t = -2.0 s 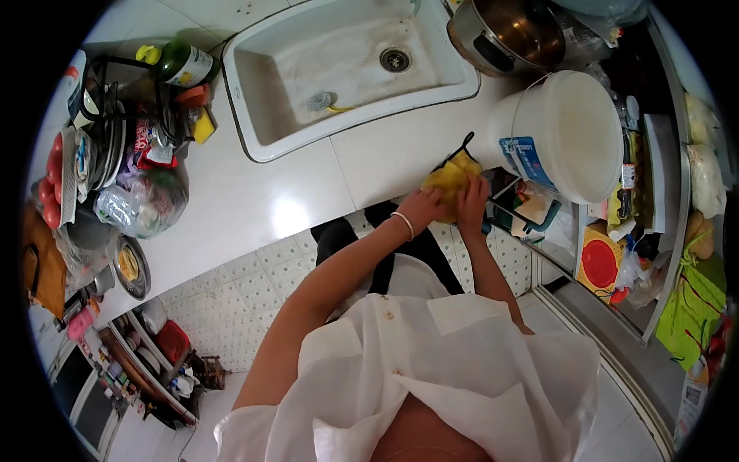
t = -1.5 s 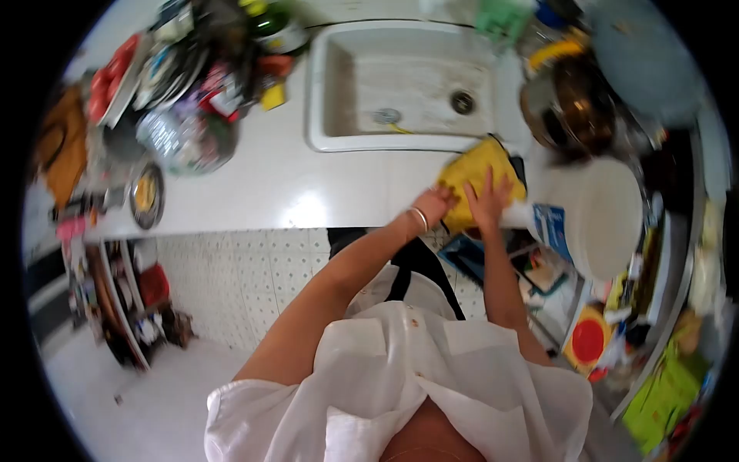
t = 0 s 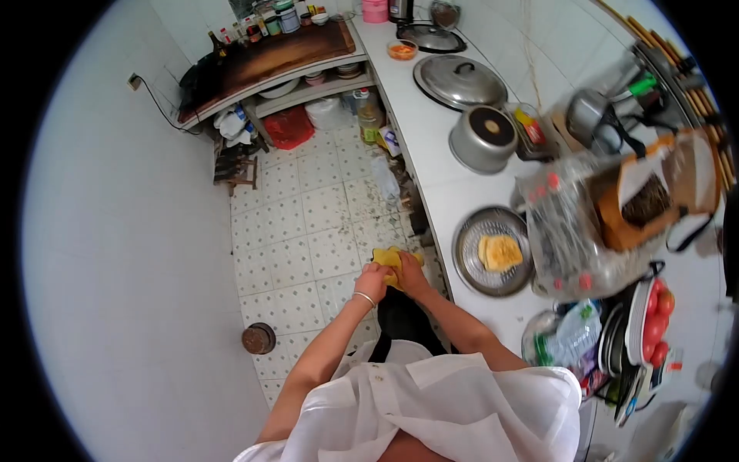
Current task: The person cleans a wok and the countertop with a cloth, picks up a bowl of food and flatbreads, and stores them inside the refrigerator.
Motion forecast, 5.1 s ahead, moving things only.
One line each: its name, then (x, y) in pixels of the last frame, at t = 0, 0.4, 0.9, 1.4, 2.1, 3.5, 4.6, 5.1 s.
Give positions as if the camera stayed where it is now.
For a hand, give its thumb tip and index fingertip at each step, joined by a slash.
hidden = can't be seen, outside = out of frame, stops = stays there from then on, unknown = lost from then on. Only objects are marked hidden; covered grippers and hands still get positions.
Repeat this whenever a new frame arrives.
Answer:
yellow cleaning cloth: (390, 262) (354, 134) (292, 77) (260, 55) (233, 70) (201, 72) (291, 40) (265, 40)
left hand: (383, 281)/(391, 273) (336, 137)/(341, 130) (281, 87)/(286, 77) (245, 75)/(246, 68) (209, 93)/(209, 99) (201, 94)/(201, 99) (199, 91)/(201, 94) (198, 89)/(199, 92)
right hand: (395, 266)/(399, 250) (369, 129)/(356, 136) (309, 80)/(304, 83) (265, 45)/(266, 46) (222, 79)/(224, 71) (201, 74)/(198, 75) (286, 45)/(292, 41) (264, 46)/(263, 42)

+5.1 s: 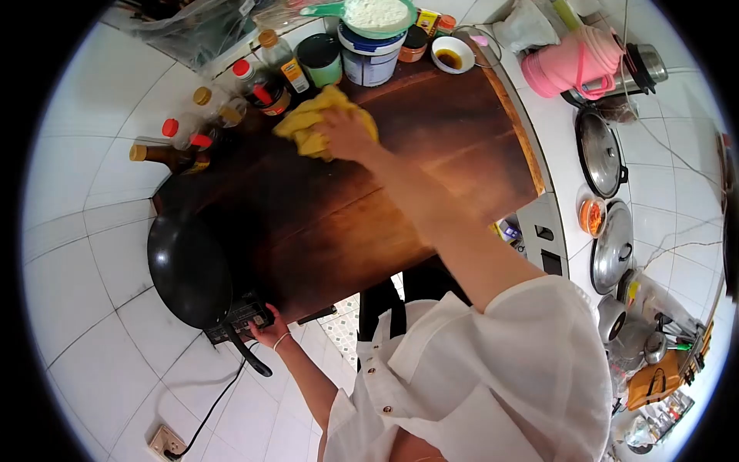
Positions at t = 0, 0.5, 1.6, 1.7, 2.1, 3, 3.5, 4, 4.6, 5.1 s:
yellow cleaning cloth: (323, 122) (521, 154) (550, 242) (555, 244) (457, 239) (283, 285) (371, 141) (548, 226) (478, 103) (518, 216)
left hand: (249, 320)/(246, 311) (271, 313)/(278, 301) (531, 249)/(540, 242) (530, 249)/(537, 242) (393, 281)/(377, 265) (303, 317)/(282, 317) (414, 185)/(407, 161) (546, 218)/(553, 207) (488, 137)/(497, 119) (529, 200)/(529, 185)
right hand: (331, 144)/(317, 129) (515, 164)/(527, 149) (561, 235)/(564, 218) (564, 239)/(566, 225) (426, 234)/(423, 221) (281, 292)/(269, 292) (419, 128)/(409, 120) (576, 202)/(576, 194) (501, 97)/(508, 88) (548, 221)/(547, 221)

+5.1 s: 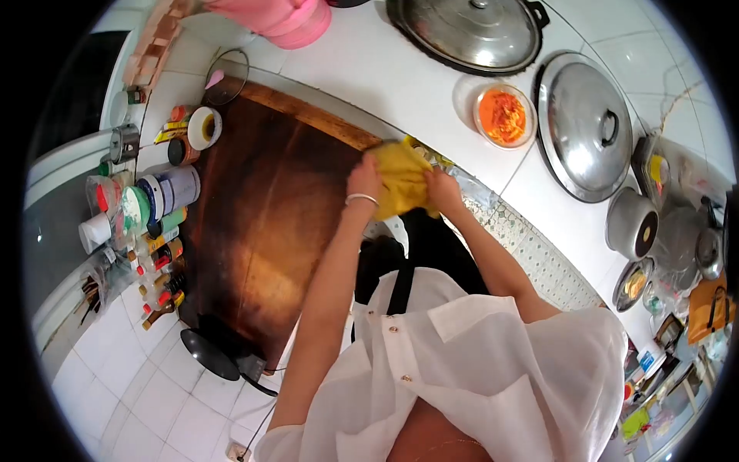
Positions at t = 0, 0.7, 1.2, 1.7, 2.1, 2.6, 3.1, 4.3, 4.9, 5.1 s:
yellow cleaning cloth: (401, 179) (394, 222) (330, 180) (331, 183) (331, 176) stops
clear bowl of tomato and egg: (503, 115) (503, 115) (503, 115) (503, 115) (503, 115) (503, 115) (498, 119) (617, 291) stops
left hand: (375, 171)/(364, 156) (346, 268)/(342, 265) (308, 233)/(284, 216) (240, 200)/(218, 202) (216, 194)/(214, 195) (375, 213)/(380, 205) (453, 189)/(444, 173) (628, 301)/(624, 291) (631, 300)/(627, 286) (629, 305)/(627, 291)
right hand: (421, 174)/(428, 170) (418, 218)/(421, 195) (345, 178)/(332, 158) (312, 173)/(305, 143) (363, 214)/(358, 194) (518, 164)/(525, 159) (517, 147)/(527, 136) (635, 304)/(634, 306) (637, 286)/(631, 282) (640, 291)/(633, 286)

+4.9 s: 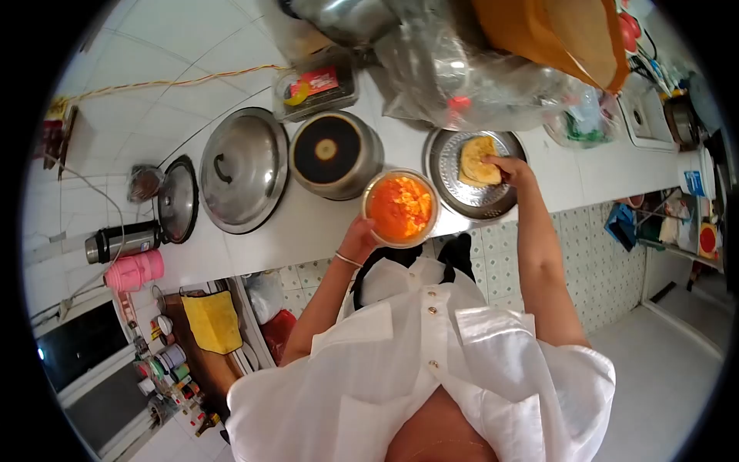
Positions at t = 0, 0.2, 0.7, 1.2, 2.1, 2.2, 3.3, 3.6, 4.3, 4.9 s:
clear bowl of tomato and egg: (401, 208) (400, 211) (403, 217) (394, 238) (324, 297) (324, 292) (576, 182) (655, 201) (703, 252) (716, 235)
stack of flatbreads: (480, 162) (473, 163) (501, 195) (505, 201) (339, 95) (340, 83) (632, 296) (669, 297) (698, 309) (726, 241)
perforated metal steamer plate: (475, 171) (475, 171) (484, 170) (482, 187) (309, 104) (311, 103) (522, 63) hidden hidden hidden
left hand: (372, 220)/(382, 205) (376, 229)/(386, 210) (392, 244)/(398, 222) (380, 267)/(385, 241) (319, 328)/(319, 306) (317, 322)/(318, 300) (585, 172)/(578, 170) (664, 190)/(658, 197) (709, 244)/(704, 246) (720, 235)/(715, 234)
right hand: (482, 158)/(481, 162) (479, 161)/(482, 164) (513, 196)/(513, 193) (514, 202)/(519, 199) (330, 93)/(343, 92) (329, 87)/(352, 79) (640, 300)/(636, 303) (676, 301)/(671, 309) (701, 309)/(700, 315) (726, 246)/(727, 249)

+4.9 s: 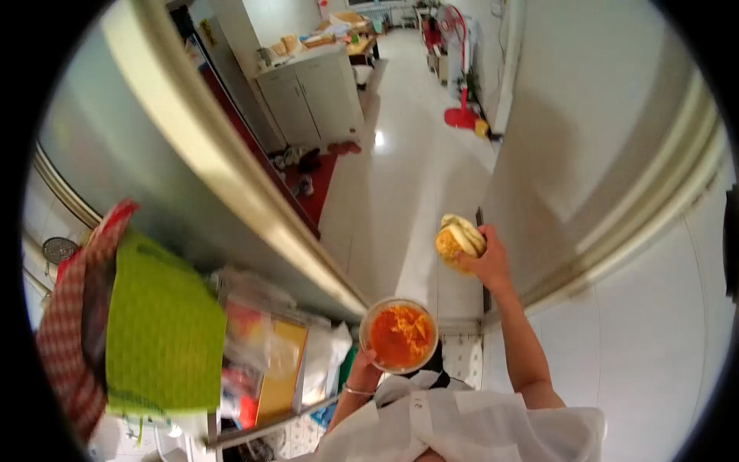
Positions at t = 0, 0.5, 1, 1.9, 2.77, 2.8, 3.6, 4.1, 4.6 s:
clear bowl of tomato and egg: (400, 335) (380, 245) (367, 228) (352, 225) (336, 218) (332, 216) (175, 140) (157, 152) (155, 146)
stack of flatbreads: (460, 241) (351, 175) (261, 218) (231, 224) (377, 174) (375, 172) (281, 171) (229, 159) (211, 145)
dark red refrigerator door: (248, 133) (248, 133) (248, 133) (209, 115) (302, 68) (304, 65) (280, 50) stops
left hand: (383, 376)/(392, 349) (362, 255)/(363, 248) (365, 237)/(349, 244) (368, 233)/(353, 246) (350, 229)/(340, 233) (345, 227)/(335, 231) (171, 140)/(175, 147) (150, 149)/(153, 154) (163, 142)/(161, 146)
right hand: (473, 273)/(488, 256) (360, 171)/(350, 154) (262, 198)/(244, 204) (233, 216)/(220, 230) (384, 158)/(368, 160) (384, 157)/(367, 157) (288, 165)/(280, 153) (230, 154)/(227, 143) (212, 139)/(211, 129)

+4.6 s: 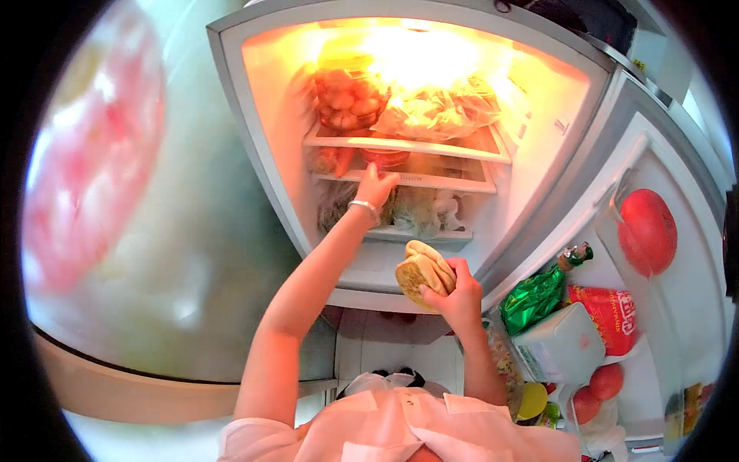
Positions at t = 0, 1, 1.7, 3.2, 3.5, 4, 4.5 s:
stack of flatbreads: (425, 275) (448, 239) (447, 219) hidden (377, 91) (377, 91) hidden
clear plastic food bag: (436, 112) (466, 125) (451, 113) (413, 106) (416, 99) stops
left hand: (392, 170)/(389, 166) (441, 139)/(452, 133) (400, 51)/(408, 51) (401, 60)/(406, 63) (381, 27)/(391, 32) (399, 34)/(407, 31) (389, 112)/(392, 102)
right hand: (426, 289)/(446, 268) (439, 261)/(459, 240) (442, 236)/(456, 219) (429, 59)/(416, 66) (450, 62)/(446, 61) (400, 77)/(431, 55) (437, 45)/(434, 43)

